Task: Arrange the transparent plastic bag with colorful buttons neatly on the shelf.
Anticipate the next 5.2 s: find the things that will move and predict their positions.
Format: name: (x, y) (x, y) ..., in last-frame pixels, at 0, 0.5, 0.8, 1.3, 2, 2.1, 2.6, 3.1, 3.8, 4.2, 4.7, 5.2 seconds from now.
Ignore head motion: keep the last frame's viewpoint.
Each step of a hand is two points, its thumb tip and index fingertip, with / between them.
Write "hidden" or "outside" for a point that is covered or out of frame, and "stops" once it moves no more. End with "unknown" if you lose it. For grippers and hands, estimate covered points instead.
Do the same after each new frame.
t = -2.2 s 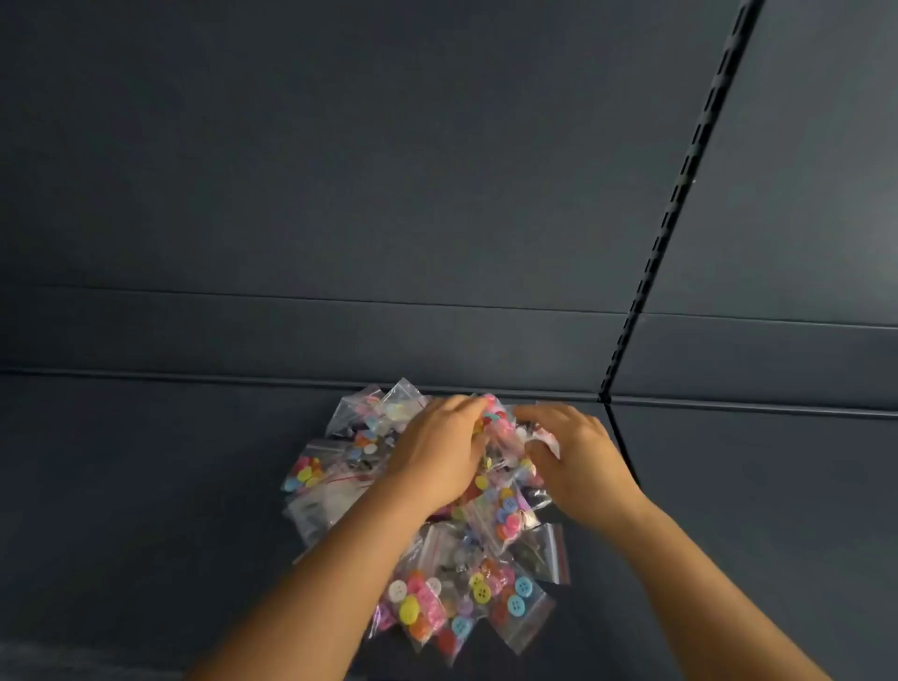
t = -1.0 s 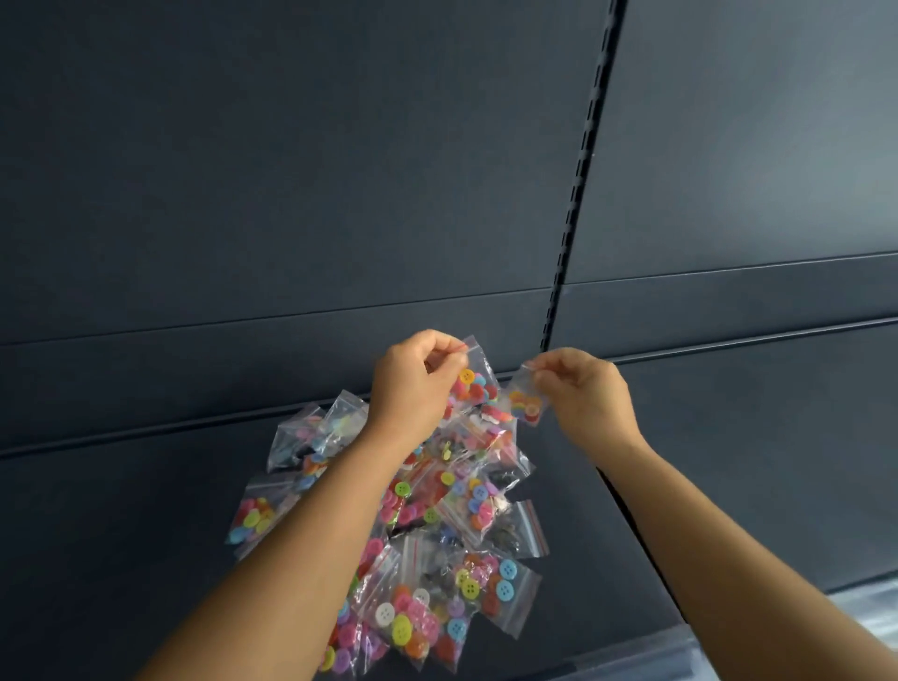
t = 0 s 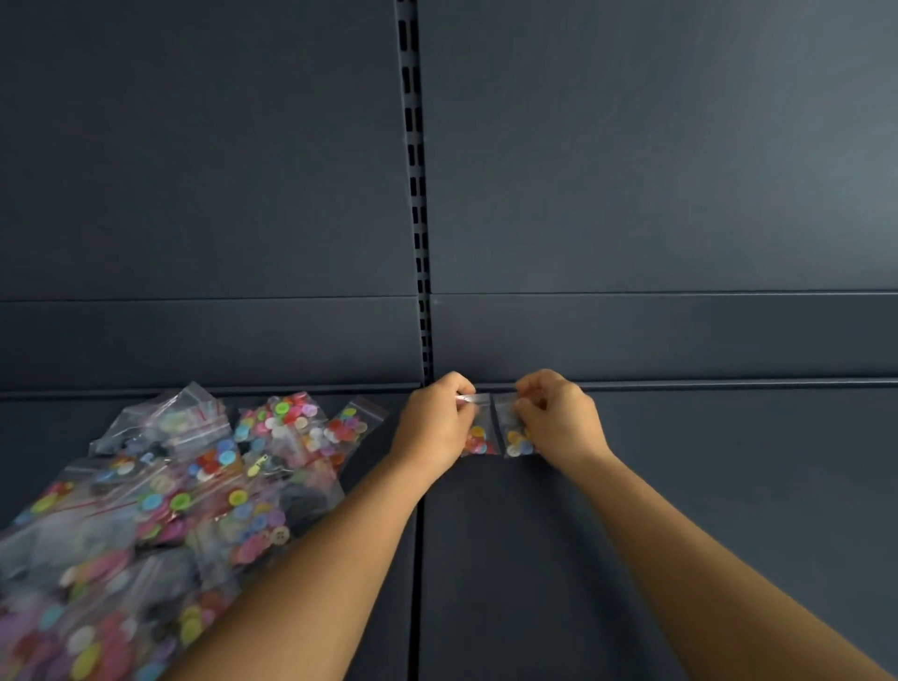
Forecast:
clear bag of colorful buttons: (515, 427) (513, 427) (505, 417) (484, 417) (514, 416) stops
clear bag of colorful buttons: hidden hidden hidden hidden hidden hidden hidden hidden hidden (303, 432) (315, 475) (286, 453)
clear bag of colorful buttons: (351, 423) (351, 423) (351, 423) (351, 423) (349, 429) (355, 427) (354, 435) (346, 444) (374, 444) (375, 442) (372, 468) (365, 461)
left hand: (470, 401)/(473, 391) (474, 423)/(481, 395) (483, 419)/(485, 387) (474, 424)/(469, 376) (316, 441)/(301, 401) (316, 442)/(299, 407) (300, 440)/(304, 432) (262, 456)/(273, 411) (315, 442)/(324, 416) (304, 423)/(311, 423) (313, 457)/(331, 458) (277, 427)/(299, 437)
right hand: (524, 401)/(518, 384) (517, 432)/(508, 428) (512, 417)/(500, 405) (497, 414)/(489, 390) (346, 431)/(346, 419) (349, 426)/(359, 403) (354, 436)/(354, 437) (344, 440)/(333, 437) (378, 429)/(365, 420) (380, 426)/(365, 426) (361, 439)/(345, 450) (360, 435)/(344, 445)

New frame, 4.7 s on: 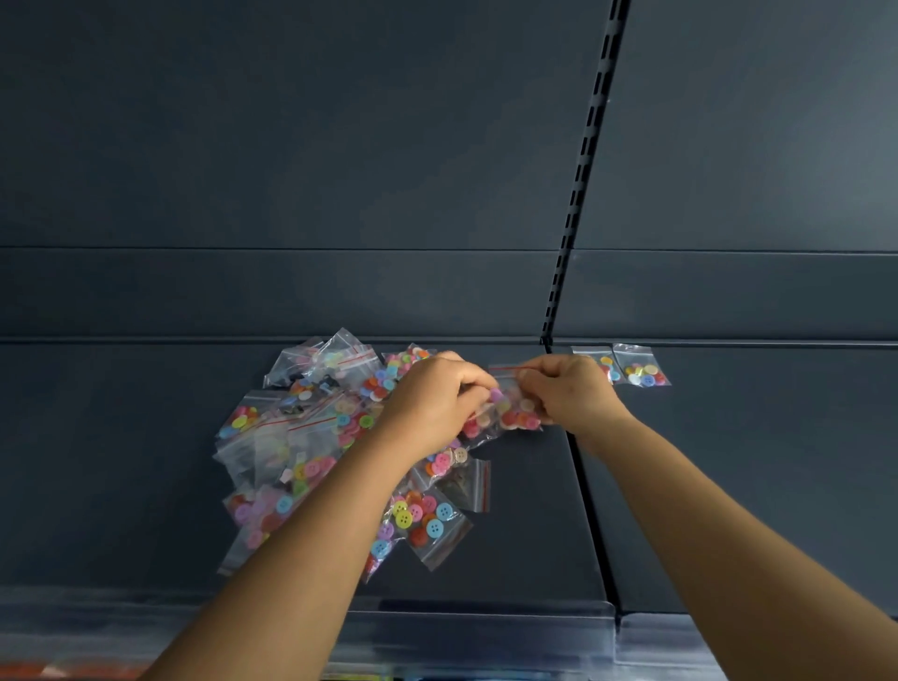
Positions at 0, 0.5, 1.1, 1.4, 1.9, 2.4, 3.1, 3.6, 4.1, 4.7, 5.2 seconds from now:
clear bag of colorful buttons: (487, 400) (486, 369) (535, 371) (536, 374) (572, 380) (675, 397) (698, 375) (683, 361) stops
clear bag of colorful buttons: (521, 402) (522, 394) (563, 368) (560, 362) (624, 384) (731, 400) (735, 377) (715, 368) (716, 362) (725, 365) (725, 365)
left hand: (486, 384)/(498, 386) (477, 349)/(500, 357) (543, 372)/(494, 335) (525, 363)/(528, 361) (562, 354)/(573, 362) (672, 366)/(677, 372) (704, 358)/(699, 344) (713, 377)/(703, 354) (712, 383)/(698, 363) (553, 376)/(537, 323) (431, 365)/(418, 338)
right hand: (520, 372)/(509, 381) (530, 364)/(515, 374) (551, 378)/(543, 375) (560, 360)/(550, 361) (631, 359)/(625, 366) (749, 379)/(736, 381) (752, 359)/(736, 343) (721, 367)/(713, 378) (727, 363)/(712, 362) (563, 380)/(560, 327) (470, 387)/(476, 360)

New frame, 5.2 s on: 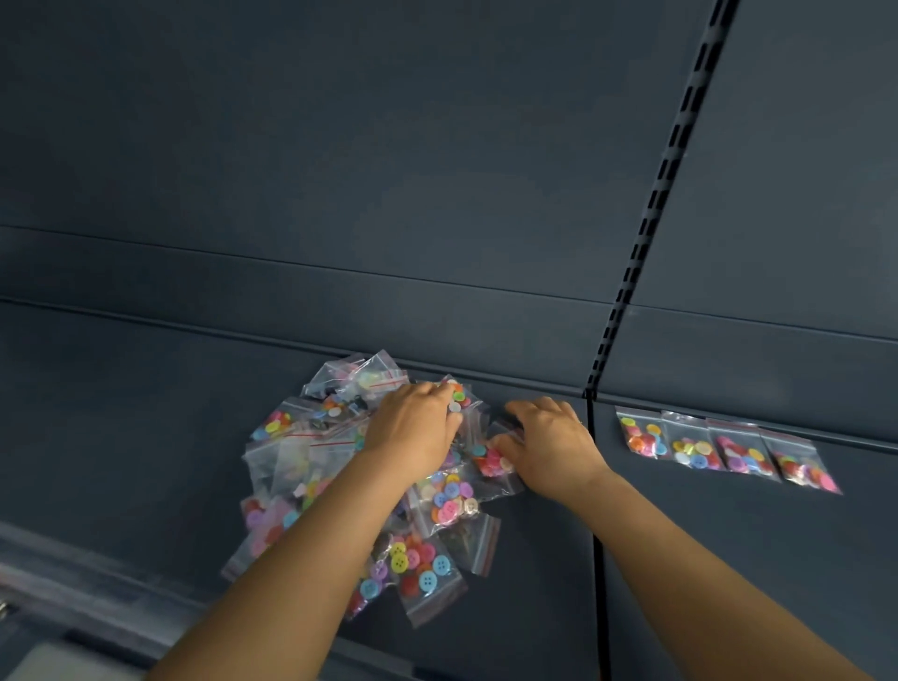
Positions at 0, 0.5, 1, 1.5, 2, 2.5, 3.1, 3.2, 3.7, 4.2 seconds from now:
clear bag of colorful buttons: (455, 397) (463, 399) (476, 386) (554, 409) (719, 480) (876, 567) (895, 569) outside (859, 463) (858, 461)
clear bag of colorful buttons: (491, 455) (494, 455) (500, 446) (591, 435) (787, 501) outside outside outside outside outside
left hand: (459, 404)/(451, 373) (466, 397)/(456, 371) (474, 381)/(466, 376) (565, 425)/(555, 403) (718, 452)/(723, 456) (875, 538)/(861, 490) outside outside (870, 490)/(871, 475) (879, 503)/(876, 471)
right hand: (495, 434)/(508, 404) (507, 435)/(514, 413) (527, 414)/(515, 414) (595, 405)/(582, 415) (810, 459)/(794, 441) outside outside outside outside/(889, 474) outside

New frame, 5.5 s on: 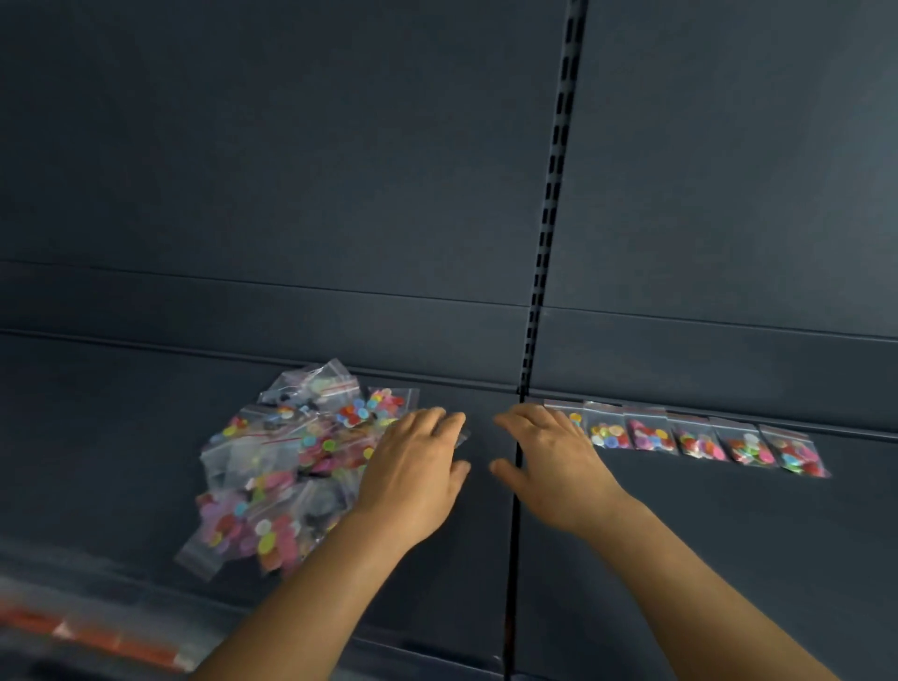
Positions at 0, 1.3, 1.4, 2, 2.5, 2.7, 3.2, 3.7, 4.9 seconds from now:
clear bag of pastel buttons: (386, 486) (386, 486) (386, 486) (396, 469) (479, 460) (527, 481) (567, 490) (581, 477) hidden
clear bag of mostly orange buttons: hidden (440, 444) (445, 444) (453, 450) (537, 456) (587, 475) (616, 504) (619, 485) (620, 473)
left hand: (472, 446)/(466, 391) (429, 441)/(423, 440) (419, 428)/(418, 430) (400, 463)/(392, 457) (482, 430)/(492, 436) (522, 447)/(530, 448) (565, 465)/(568, 442) (583, 479)/(584, 469) (499, 472)/(498, 421)
right hand: (488, 455)/(492, 403) (460, 422)/(453, 427) (468, 423)/(459, 425) (470, 432)/(458, 429) (545, 433)/(536, 432) (593, 445)/(581, 441) (630, 478)/(620, 454) (613, 485)/(608, 485) (515, 472)/(522, 420)

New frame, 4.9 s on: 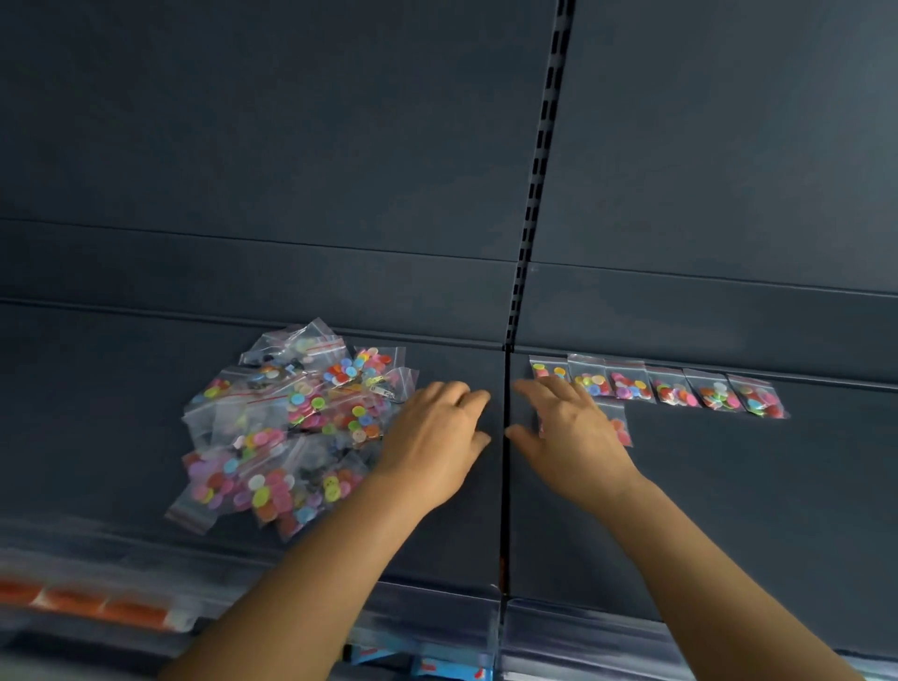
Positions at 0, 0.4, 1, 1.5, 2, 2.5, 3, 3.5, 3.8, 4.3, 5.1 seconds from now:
clear bag of colorful buttons: (306, 404) (307, 403) (310, 401) (311, 392) (408, 387) (610, 424) (663, 435) (662, 435) (658, 430) stops
clear bag of colorful buttons: (356, 417) (352, 414) (345, 410) (357, 400) (446, 383) (668, 429) (714, 443) (705, 441) (701, 436) stops
left hand: (492, 420)/(491, 372) (354, 416)/(345, 364) (306, 399)/(289, 363) (312, 392)/(317, 358) (404, 365)/(410, 367) (603, 392)/(607, 393) (661, 403)/(653, 389) (667, 441)/(672, 421) (664, 435)/(668, 413) (657, 439)/(645, 400) (332, 447)/(328, 394)
right hand: (508, 419)/(513, 371) (385, 422)/(383, 379) (342, 413)/(358, 398) (363, 396)/(359, 392) (455, 360)/(443, 371) (684, 408)/(673, 414) (732, 424)/(720, 411) (704, 446)/(687, 438) (695, 438)/(685, 436) (672, 434)/(663, 408) (363, 452)/(363, 405)

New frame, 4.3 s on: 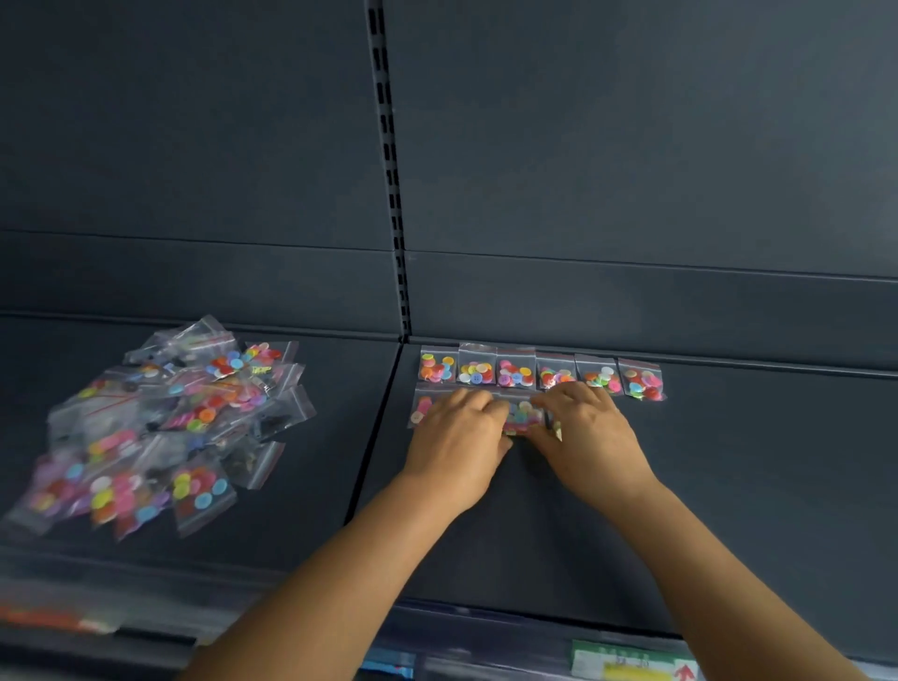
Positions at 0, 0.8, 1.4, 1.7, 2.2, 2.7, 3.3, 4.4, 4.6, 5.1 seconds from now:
clear bag of colorful buttons: hidden hidden (126, 438) (112, 427) (94, 415) (287, 440) (415, 473) (428, 470) (407, 465) (407, 465)
clear bag of mostly pink buttons: hidden hidden (131, 410) (137, 404) (57, 390) (311, 423) (449, 476) (446, 473) (434, 475) (403, 481)
left hand: (512, 426)/(510, 387) (170, 445)/(175, 391) (110, 430)/(125, 378) (110, 425)/(113, 378) (93, 383)/(102, 379) (286, 404)/(291, 404) (410, 438)/(418, 399) (426, 476)/(434, 428) (378, 470)/(386, 417) (162, 474)/(165, 418)
right hand: (529, 420)/(529, 394) (205, 448)/(216, 401) (176, 414)/(205, 393) (183, 415)/(213, 365) (147, 367)/(138, 383) (370, 393)/(355, 413) (478, 453)/(485, 420) (438, 468)/(453, 431) (380, 461)/(395, 414) (182, 482)/(205, 424)

